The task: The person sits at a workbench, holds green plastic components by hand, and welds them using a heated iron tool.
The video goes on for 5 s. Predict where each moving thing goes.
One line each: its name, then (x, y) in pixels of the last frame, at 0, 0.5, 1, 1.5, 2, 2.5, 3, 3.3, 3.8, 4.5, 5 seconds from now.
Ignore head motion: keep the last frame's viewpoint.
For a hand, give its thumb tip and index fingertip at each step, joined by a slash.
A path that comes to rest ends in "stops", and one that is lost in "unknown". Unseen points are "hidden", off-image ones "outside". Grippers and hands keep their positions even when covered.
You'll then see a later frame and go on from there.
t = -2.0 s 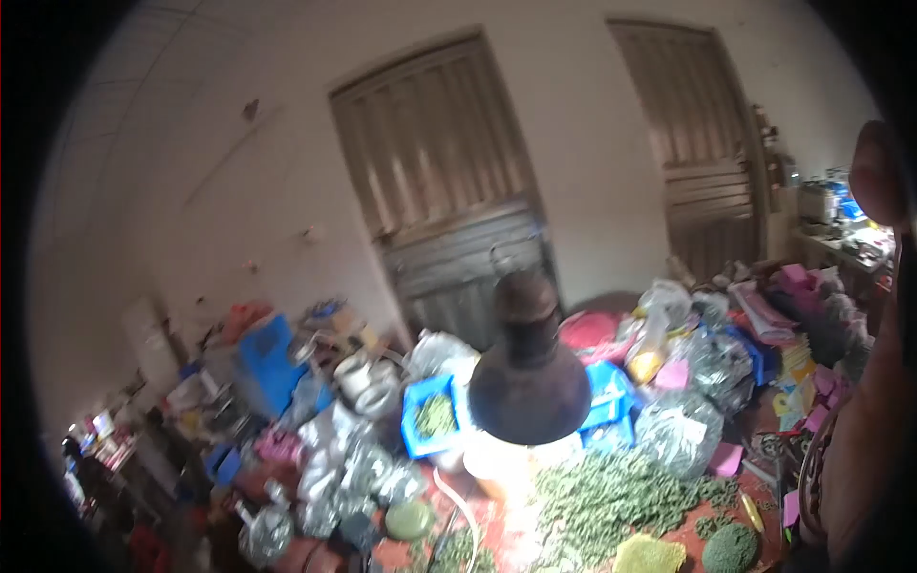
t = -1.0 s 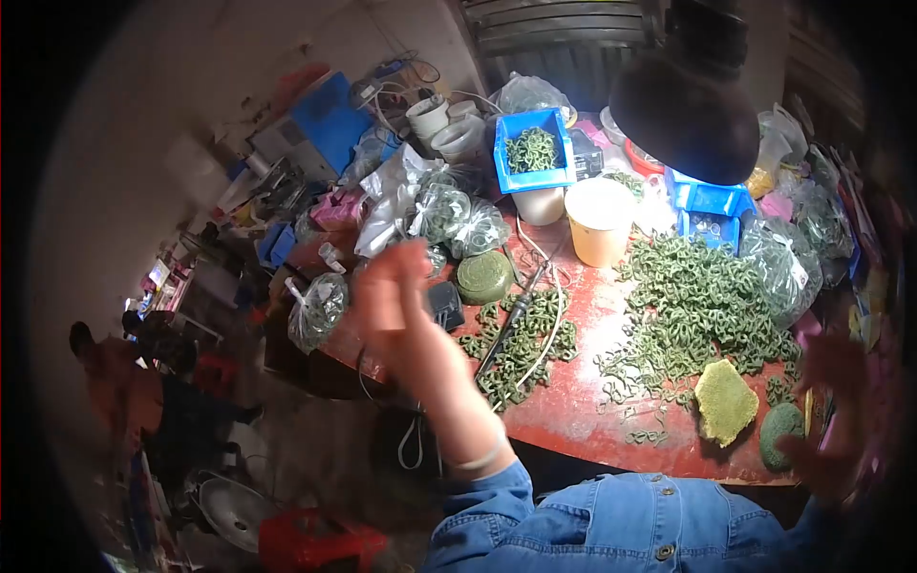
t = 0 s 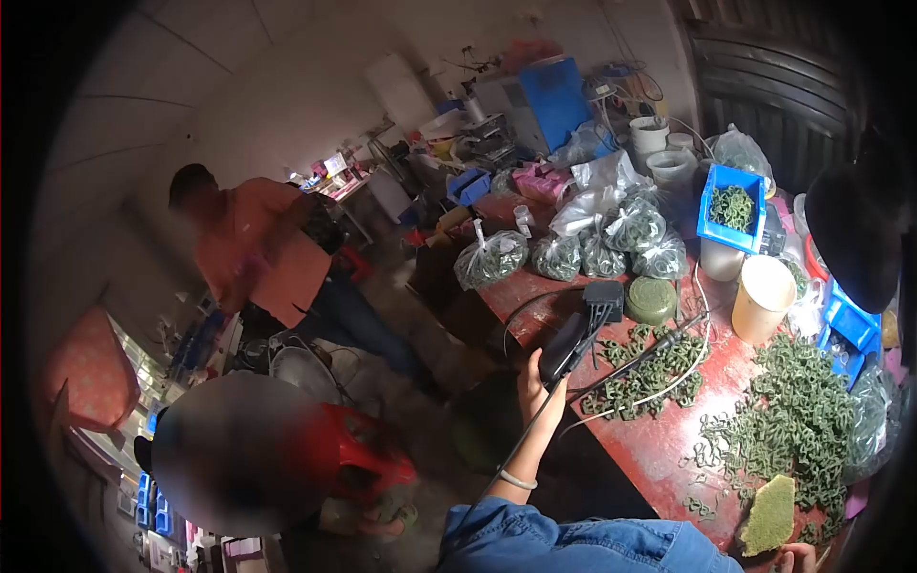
soldering iron: hidden hidden hidden (813, 546) (790, 536) (790, 533) (811, 475) (807, 442) (805, 445) (814, 449) (813, 452)
small green plastic ring component: hidden hidden hidden hidden hidden (765, 451) (764, 462) (772, 468) (773, 464) (772, 469) (762, 473)
left hand: (565, 376)/(537, 349) (691, 440)/(692, 417) (745, 425)/(756, 417) (733, 450)/(738, 444) (734, 451)/(739, 445) (761, 448)/(763, 440) (762, 454)/(763, 448) (761, 463)/(762, 458) (759, 464)/(765, 457) (757, 470)/(768, 461) (754, 472)/(768, 460)
right hand: (793, 523)/(794, 516) outside unknown

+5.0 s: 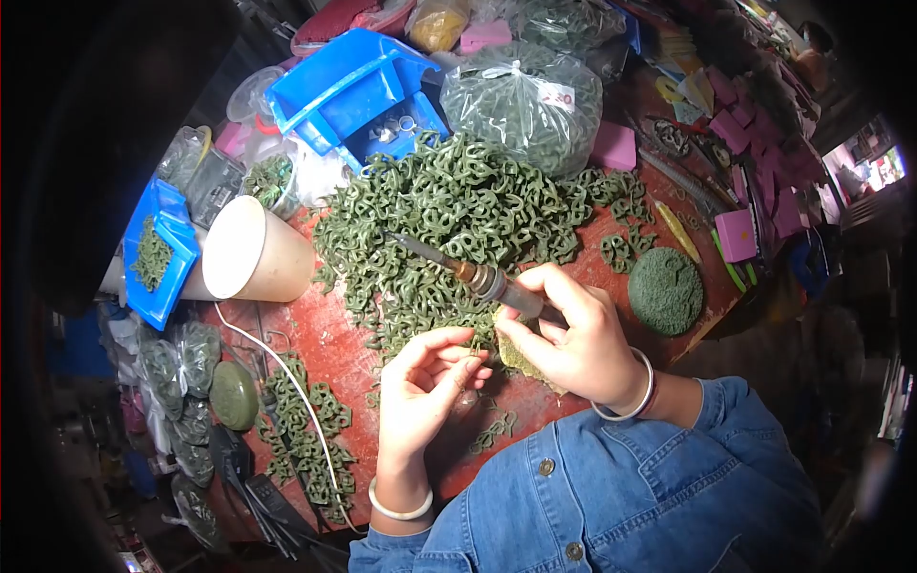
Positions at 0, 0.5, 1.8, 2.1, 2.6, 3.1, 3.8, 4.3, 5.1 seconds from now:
soldering iron: (489, 282) (599, 323) (597, 329) (574, 340) (544, 347) (539, 346) stops
small green plastic ring component: (480, 345) (445, 335) (454, 339) (453, 339) (442, 333) (443, 333) (460, 340) stops
left hand: (471, 362)/(466, 330) (447, 353)/(441, 311) (461, 358)/(447, 317) (463, 357)/(449, 317) (444, 350)/(435, 310) (440, 349)/(434, 311) (458, 353)/(450, 321) (460, 357)/(448, 338) (461, 357)/(447, 340)
right hand: (505, 320)/(517, 290) (607, 342)/(622, 322) (606, 348)/(625, 331) (582, 352)/(595, 324) (545, 366)/(567, 341) (542, 367)/(567, 343) (541, 358)/(565, 336) stops

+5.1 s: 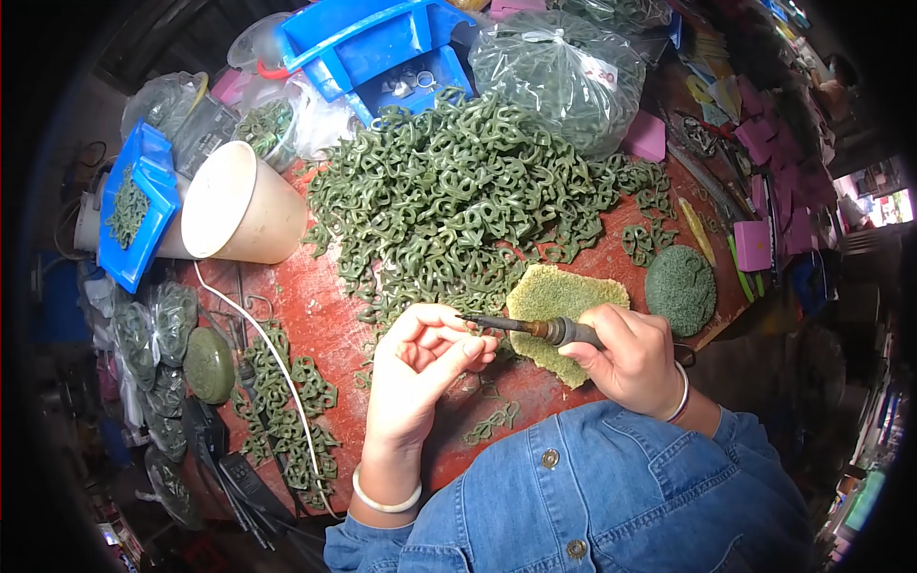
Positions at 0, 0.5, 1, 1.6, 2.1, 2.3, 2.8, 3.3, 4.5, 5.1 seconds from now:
soldering iron: (556, 331) (556, 331) (555, 331) (564, 337) (560, 339) (558, 340) (563, 337) (558, 332) hidden (580, 330)
small green plastic ring component: (471, 327) (471, 325) (467, 322) (462, 318) (453, 312) (452, 312) (454, 315) (471, 324) stops

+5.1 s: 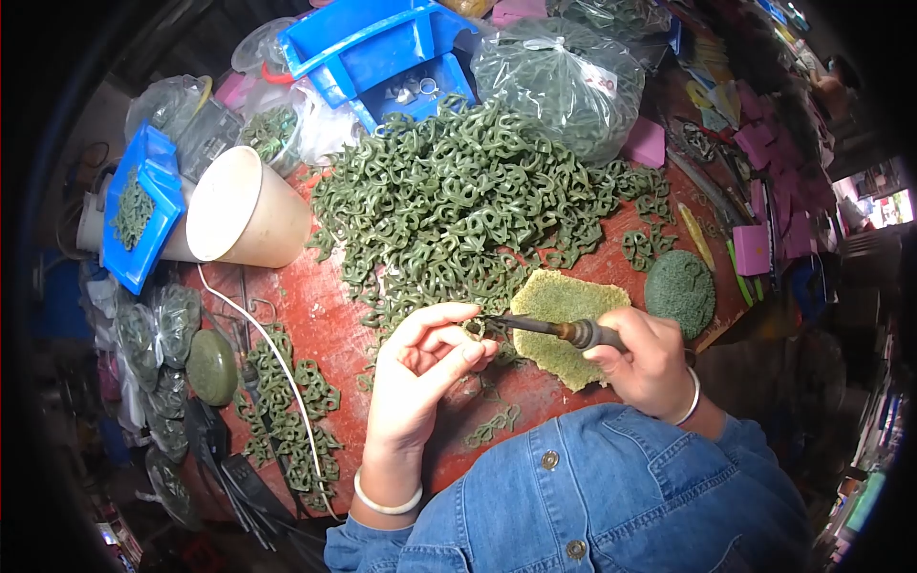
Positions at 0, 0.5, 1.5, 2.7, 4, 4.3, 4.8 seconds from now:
soldering iron: (580, 334) (618, 329) (567, 336) (565, 333) (620, 332) (598, 338) (565, 345)
left hand: (477, 352)/(469, 305) (480, 347)/(465, 300) (480, 347)/(466, 308) (474, 342)/(462, 306) (481, 351)/(470, 307) (479, 350)/(470, 308) (457, 340)/(457, 298)
right hand: (576, 355)/(603, 337) (620, 353)/(645, 331) (566, 357)/(591, 333) (565, 357)/(590, 331) (623, 351)/(647, 333) (598, 361)/(622, 337) (567, 367)/(590, 343)

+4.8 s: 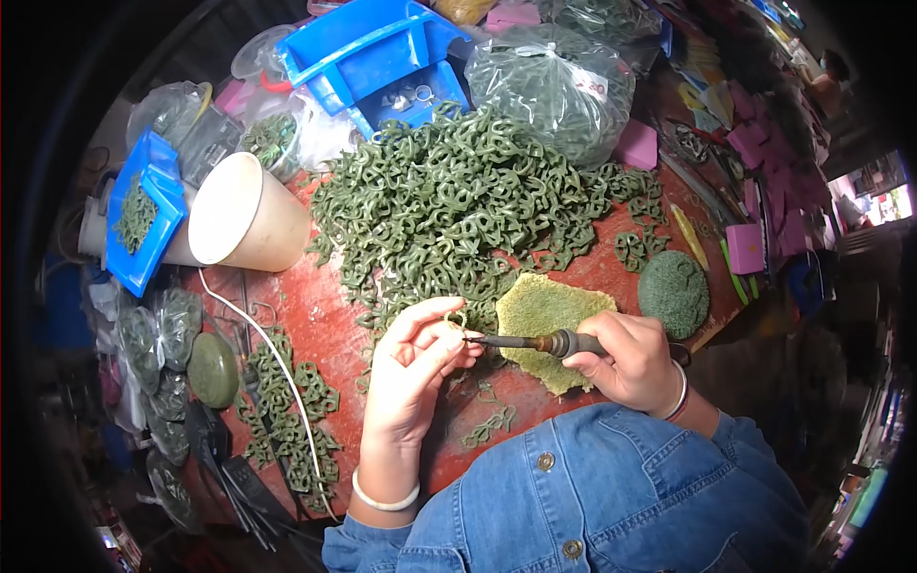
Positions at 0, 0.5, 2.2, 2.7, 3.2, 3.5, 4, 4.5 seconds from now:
soldering iron: (559, 344) (552, 344) (553, 337) (552, 336) (555, 336) (554, 336) (587, 330) (599, 333)
small green plastic ring component: (454, 321) (453, 321) (472, 335) stops
left hand: (452, 340)/(452, 300) (453, 339)/(449, 296) (476, 354)/(470, 312) (477, 354)/(471, 312) (477, 355)/(471, 313) (478, 354)/(471, 312) (469, 351)/(467, 308) (460, 350)/(464, 304)
right hand: (561, 366)/(584, 341) (556, 366)/(582, 341) (554, 358)/(578, 335) (554, 358)/(578, 335) (554, 359)/(579, 335) (556, 359)/(579, 334) (586, 353)/(612, 333) (606, 352)/(629, 332)

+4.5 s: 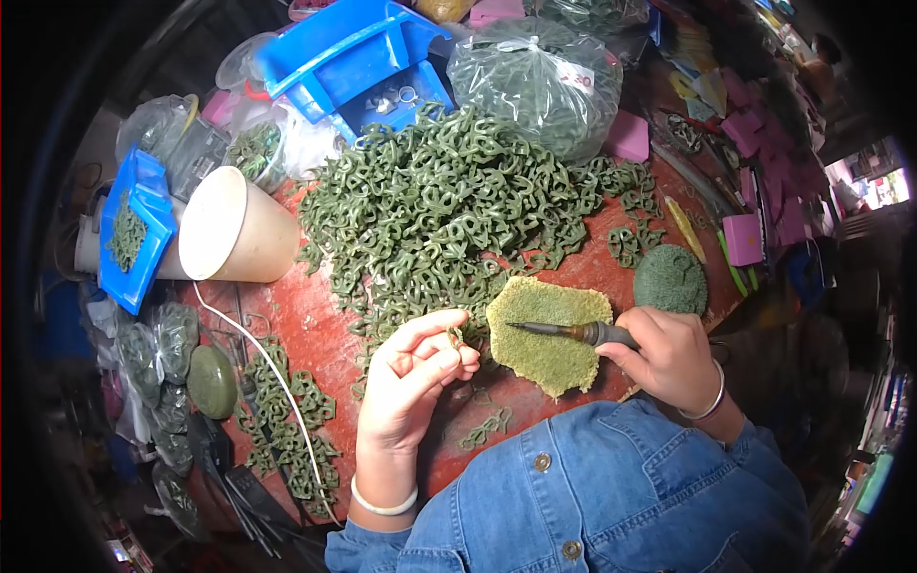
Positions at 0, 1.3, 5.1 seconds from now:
soldering iron: (593, 334) (542, 350) hidden
small green plastic ring component: (456, 338) (440, 326) (458, 341)
left hand: (450, 357)/(454, 310) (431, 346)/(440, 303) (459, 359)/(455, 313)
right hand: (601, 353)/(623, 332) (544, 373)/(569, 344) unknown

